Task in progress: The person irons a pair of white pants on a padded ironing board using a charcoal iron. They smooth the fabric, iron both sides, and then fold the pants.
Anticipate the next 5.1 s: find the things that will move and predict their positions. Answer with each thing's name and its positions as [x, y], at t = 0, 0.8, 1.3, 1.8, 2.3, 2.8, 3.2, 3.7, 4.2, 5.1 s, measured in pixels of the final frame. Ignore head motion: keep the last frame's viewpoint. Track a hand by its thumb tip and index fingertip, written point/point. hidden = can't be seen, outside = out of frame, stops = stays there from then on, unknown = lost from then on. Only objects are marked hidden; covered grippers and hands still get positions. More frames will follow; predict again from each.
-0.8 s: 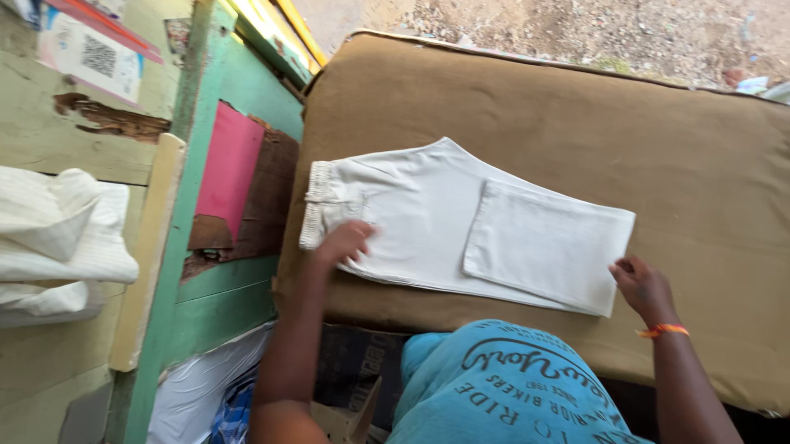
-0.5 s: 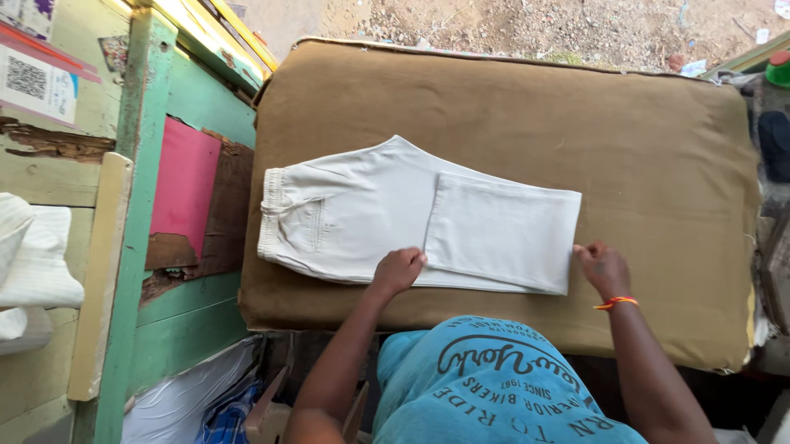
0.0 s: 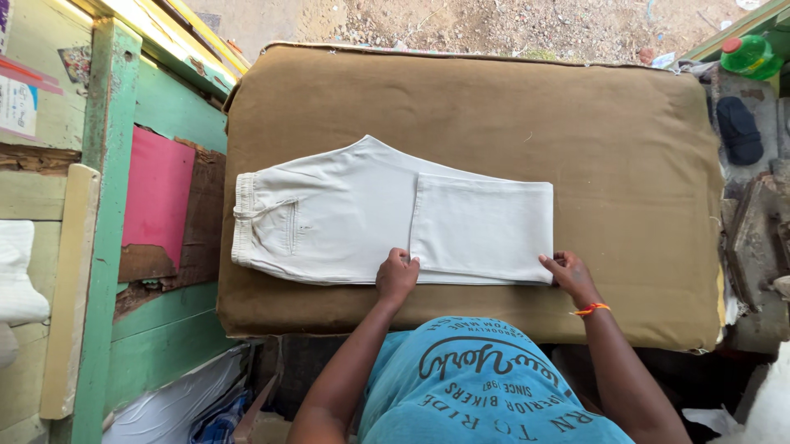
white pants: [393, 222] [386, 225] [386, 225] [394, 212] [335, 222] [317, 213] [317, 213] [319, 216] [311, 223] [575, 230]
left hand: [415, 261]/[406, 259] [425, 272]/[414, 246] [417, 293]/[412, 259] [432, 281]/[420, 252] [407, 263]/[412, 260] [326, 209]/[314, 193] [262, 197]/[238, 188] [251, 257]/[244, 257] [393, 274]/[385, 244] [610, 231]/[593, 201]
right hand: [539, 257]/[547, 261] [502, 239]/[520, 210] [533, 267]/[539, 248] [524, 225]/[534, 213] [242, 305]/[222, 290] [370, 264]/[350, 235] [380, 167]/[375, 143] [383, 253]/[388, 257] [548, 243]/[545, 243] outside

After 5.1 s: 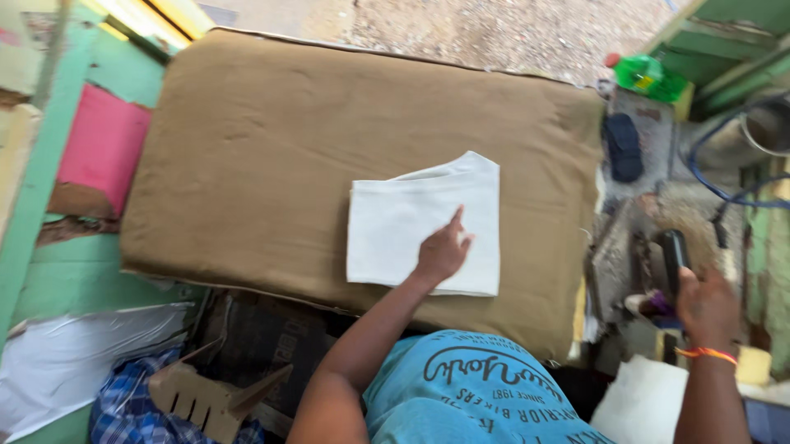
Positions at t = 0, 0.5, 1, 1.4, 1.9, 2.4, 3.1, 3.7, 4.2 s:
heavy metal iron: [648, 271] [639, 271] [469, 262] [434, 223] [437, 161] [436, 234] [503, 281] [630, 294] [642, 286]
left hand: [460, 237]/[452, 208] [287, 260]/[274, 255] [278, 238]/[259, 222] [286, 246]/[267, 227] [287, 254]/[268, 234] [283, 262]/[268, 244] [356, 235]/[338, 230] [367, 240]/[365, 238] [373, 246]/[365, 234]
right hand: [681, 269]/[703, 275] [640, 256]/[650, 262] [477, 246]/[480, 252] [451, 201]/[454, 216] [450, 128]/[466, 109] [455, 206]/[462, 188] [499, 268]/[502, 238] [649, 269]/[662, 250] [491, 248]/[497, 260]

